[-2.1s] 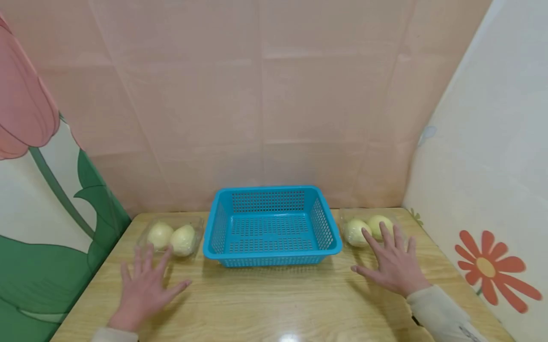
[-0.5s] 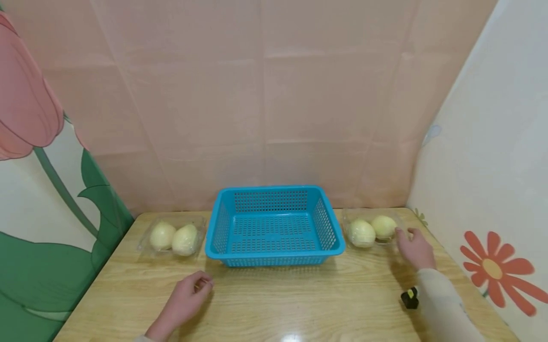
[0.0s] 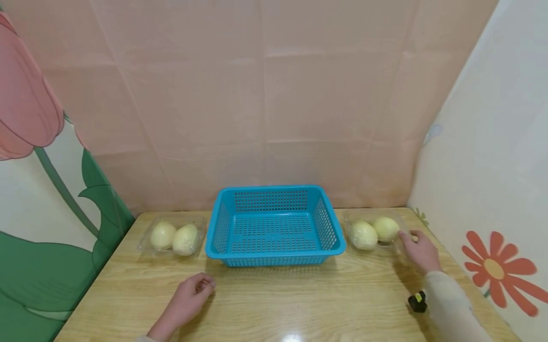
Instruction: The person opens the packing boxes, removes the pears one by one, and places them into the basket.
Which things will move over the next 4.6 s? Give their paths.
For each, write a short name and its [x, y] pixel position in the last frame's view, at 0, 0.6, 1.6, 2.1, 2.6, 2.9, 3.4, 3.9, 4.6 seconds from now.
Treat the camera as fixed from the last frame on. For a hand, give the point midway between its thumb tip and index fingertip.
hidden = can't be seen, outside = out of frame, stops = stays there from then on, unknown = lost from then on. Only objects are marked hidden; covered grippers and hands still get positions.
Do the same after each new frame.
clear plastic clamshell box: [374, 232] [376, 241] [379, 273] [364, 289] [337, 295] [323, 298] [303, 297] [292, 297] [289, 295]
pale yellow pear: [386, 229] [388, 238] [386, 264] [373, 279] [348, 286] [334, 289] [314, 288] [304, 288] [301, 287]
pale yellow pear: [363, 236] [366, 246] [371, 283] [352, 299] [322, 303] [307, 303] [286, 302] [274, 302] [272, 301]
left hand: [225, 284] [227, 284] [228, 285] [233, 287] [246, 293] [257, 300] [267, 306] [264, 306] [261, 308]
right hand: [418, 231] [420, 237] [418, 262] [403, 281] [379, 295] [364, 297] [343, 296] [331, 296] [328, 294]

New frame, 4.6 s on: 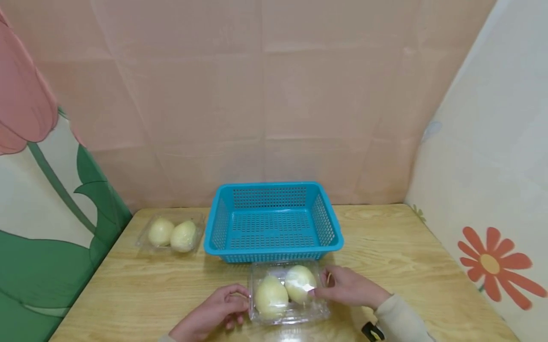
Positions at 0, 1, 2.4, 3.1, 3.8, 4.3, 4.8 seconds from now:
pale yellow pear: [300, 283] [297, 270] stops
pale yellow pear: [271, 297] [269, 275] stops
right hand: [327, 290] [322, 283] [262, 310] [265, 306] stops

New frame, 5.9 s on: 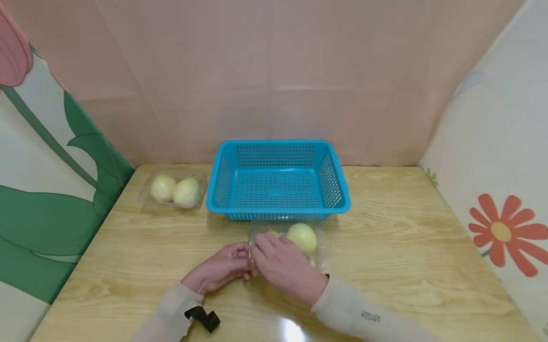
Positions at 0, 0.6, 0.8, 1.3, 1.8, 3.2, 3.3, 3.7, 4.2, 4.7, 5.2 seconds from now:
pale yellow pear: [301, 238] [301, 238] [301, 238] [301, 238] [300, 243] [306, 246] [309, 247] [318, 251] [337, 252] [350, 233] [345, 207]
right hand: [271, 252] [280, 247] [284, 251] [302, 249] [307, 247] [308, 248] [312, 249] [323, 249] [341, 251] [354, 233] [352, 206]

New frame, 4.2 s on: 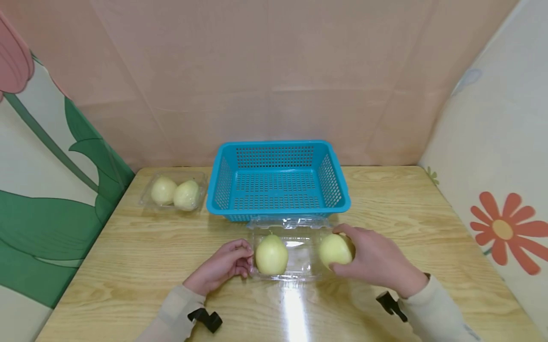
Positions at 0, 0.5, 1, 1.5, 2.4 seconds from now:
pale yellow pear: [336, 252] [348, 233] [343, 207] [328, 182] [307, 163]
right hand: [341, 251] [354, 233] [351, 206] [335, 180] [314, 160]

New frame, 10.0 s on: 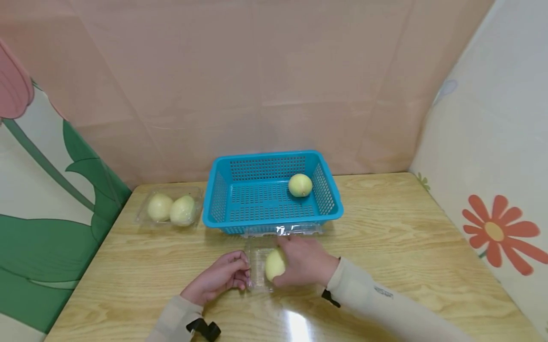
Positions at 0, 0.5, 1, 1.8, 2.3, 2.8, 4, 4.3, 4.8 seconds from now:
pale yellow pear: [277, 266] [288, 263] [303, 269] [334, 261] [339, 238] [334, 216] [307, 199] [304, 199] [305, 204]
right hand: [286, 266] [296, 262] [310, 266] [339, 258] [346, 237] [341, 214] [314, 195] [310, 195] [309, 198]

